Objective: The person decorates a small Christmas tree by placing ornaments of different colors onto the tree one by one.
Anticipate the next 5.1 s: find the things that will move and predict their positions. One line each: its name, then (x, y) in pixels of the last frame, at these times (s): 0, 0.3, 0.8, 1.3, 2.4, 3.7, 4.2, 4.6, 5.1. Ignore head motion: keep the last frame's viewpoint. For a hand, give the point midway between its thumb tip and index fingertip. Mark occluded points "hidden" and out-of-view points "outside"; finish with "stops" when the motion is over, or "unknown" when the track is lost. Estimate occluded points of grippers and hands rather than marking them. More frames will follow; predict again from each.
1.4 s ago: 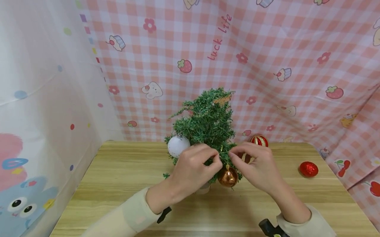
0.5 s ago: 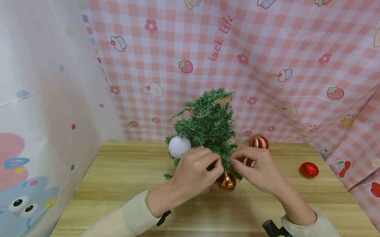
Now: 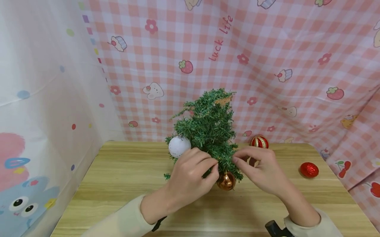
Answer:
shiny copper ball ornament: (226, 180) (205, 187) stops
left hand: (215, 162) (209, 165) (198, 167) (196, 174) (185, 173) (177, 171) unknown
right hand: (230, 158) (237, 159) (252, 159) (266, 158) (295, 146) (299, 164) (301, 169) (304, 170) (297, 163)

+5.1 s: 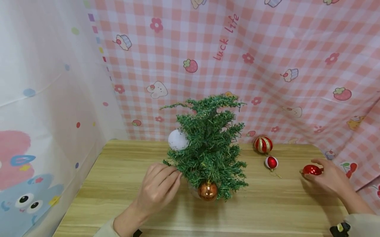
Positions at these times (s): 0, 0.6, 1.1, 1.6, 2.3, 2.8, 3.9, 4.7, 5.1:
red textured ornament: (312, 171) (307, 159) (306, 158) (302, 152) (296, 145) (294, 146) (290, 151) (290, 159) (290, 161)
left hand: (181, 172) (180, 170) (177, 166) (178, 165) (178, 161) (177, 156) (175, 150) (175, 146) (173, 146)
right hand: (302, 165) (295, 156) (294, 155) (290, 150) (283, 143) (279, 145) (274, 152) (269, 159) (267, 161)

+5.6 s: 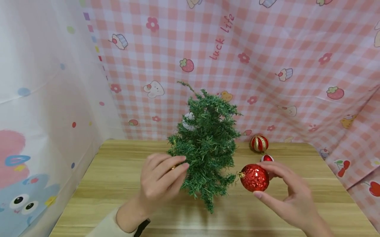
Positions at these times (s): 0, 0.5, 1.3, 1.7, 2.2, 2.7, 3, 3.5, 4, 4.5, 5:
red textured ornament: (254, 178) (247, 184) (238, 187) (237, 186) (226, 192) (218, 201) (216, 200) (217, 192) (215, 183) stops
left hand: (186, 162) (215, 182) (217, 181) (212, 176) (217, 177) (220, 178) (219, 179) (215, 173) (211, 163) (209, 157) (208, 159)
right hand: (254, 177) (247, 182) (239, 184) (236, 184) (227, 187) (219, 186) (218, 185) (219, 177) (218, 167) (216, 159) (215, 160)

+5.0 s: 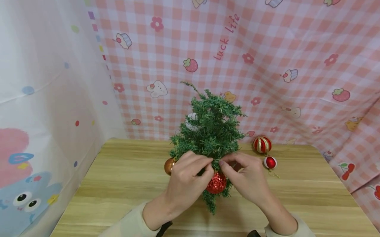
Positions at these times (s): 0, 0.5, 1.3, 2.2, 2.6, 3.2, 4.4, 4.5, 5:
left hand: (211, 159) (212, 162) (211, 163) (198, 155) (195, 151) (196, 149) (191, 147) (190, 147) (187, 145)
right hand: (218, 161) (218, 164) (218, 165) (236, 162) (249, 158) (264, 149) (266, 160) stops

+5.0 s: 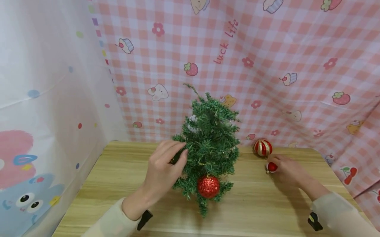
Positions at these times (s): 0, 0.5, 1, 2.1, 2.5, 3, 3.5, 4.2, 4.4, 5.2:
red and white ball ornament: (272, 167) (276, 169) (279, 171) (281, 169) (279, 167) (277, 165) (276, 164) (271, 164) (268, 165) (255, 181)
left hand: (187, 147) (183, 143) (181, 139) (179, 135) (182, 135) (186, 135) (186, 134) (180, 135) (182, 145) (224, 179)
right hand: (265, 165) (269, 167) (271, 170) (273, 167) (271, 165) (270, 163) (270, 162) (267, 164) (263, 164) (253, 178)

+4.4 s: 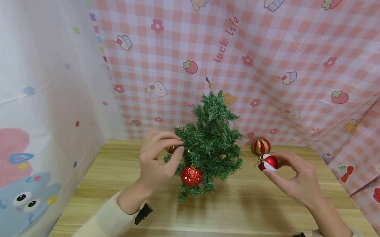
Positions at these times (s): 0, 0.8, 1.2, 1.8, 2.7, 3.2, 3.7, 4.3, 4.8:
red and white ball ornament: (268, 163) (256, 179) (248, 185) (243, 188) (242, 189) (242, 191) (240, 193) (234, 194) (223, 204)
left hand: (182, 144) (225, 178) (232, 185) (230, 187) (227, 188) (228, 192) (227, 194) (223, 184) (223, 184)
right hand: (262, 163) (254, 177) (245, 182) (241, 185) (240, 186) (239, 187) (236, 188) (230, 190) (226, 188)

